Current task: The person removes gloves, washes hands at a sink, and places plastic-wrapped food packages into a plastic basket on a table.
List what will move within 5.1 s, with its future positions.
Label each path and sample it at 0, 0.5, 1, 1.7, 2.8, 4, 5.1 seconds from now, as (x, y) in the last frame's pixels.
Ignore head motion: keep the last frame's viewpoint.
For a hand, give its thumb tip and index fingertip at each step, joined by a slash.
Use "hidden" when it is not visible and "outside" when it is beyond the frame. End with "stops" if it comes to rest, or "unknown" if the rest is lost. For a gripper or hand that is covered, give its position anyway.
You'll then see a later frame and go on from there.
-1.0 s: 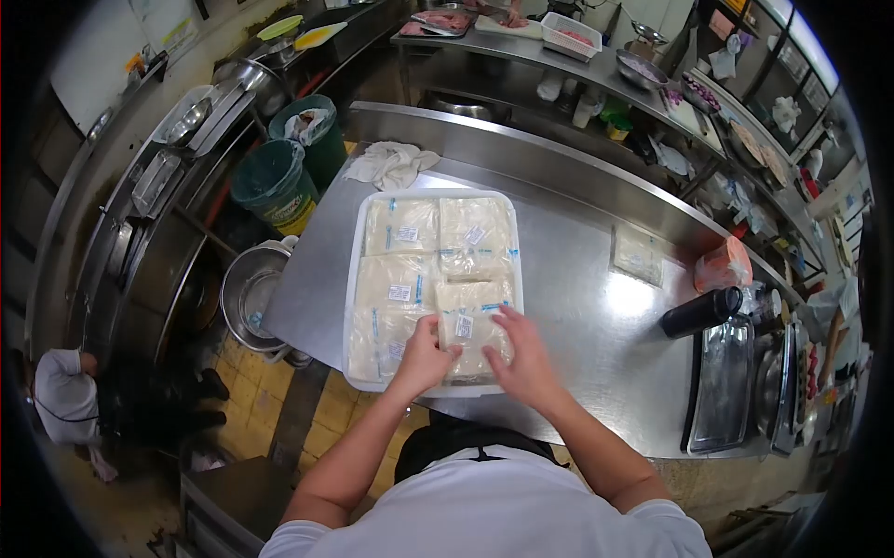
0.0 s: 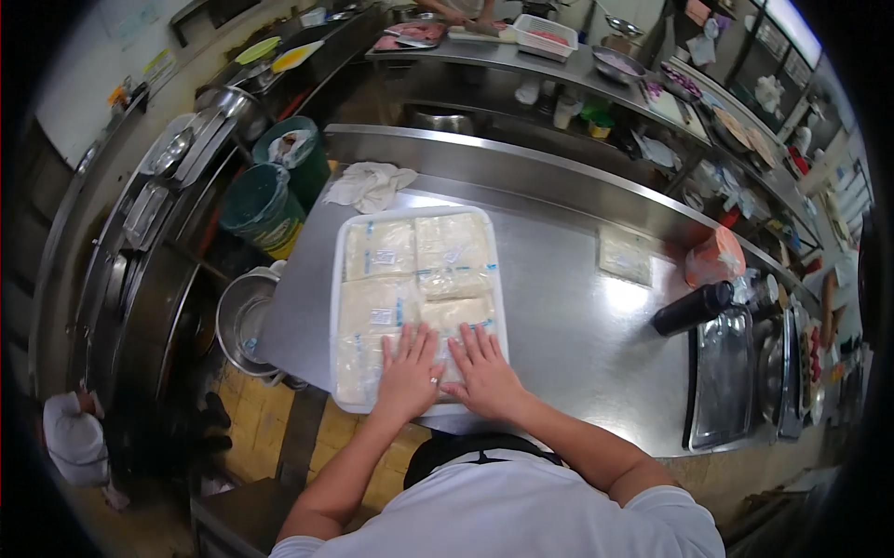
plastic-wrapped pale food package: (624, 254) (624, 254) (622, 248) (520, 382) (398, 302) (411, 308) (423, 312)
left hand: (439, 366)/(433, 333) (465, 350)/(452, 312) (535, 367)/(534, 348) (505, 395)/(510, 374) (382, 320)/(366, 300) (395, 322)/(377, 315) (434, 359)/(424, 330)
right hand: (447, 384)/(454, 340) (627, 279)/(641, 278) (636, 251)/(639, 246) (546, 338)/(541, 311) (405, 292)/(413, 252) (479, 418)/(490, 400) (565, 430)/(575, 412)

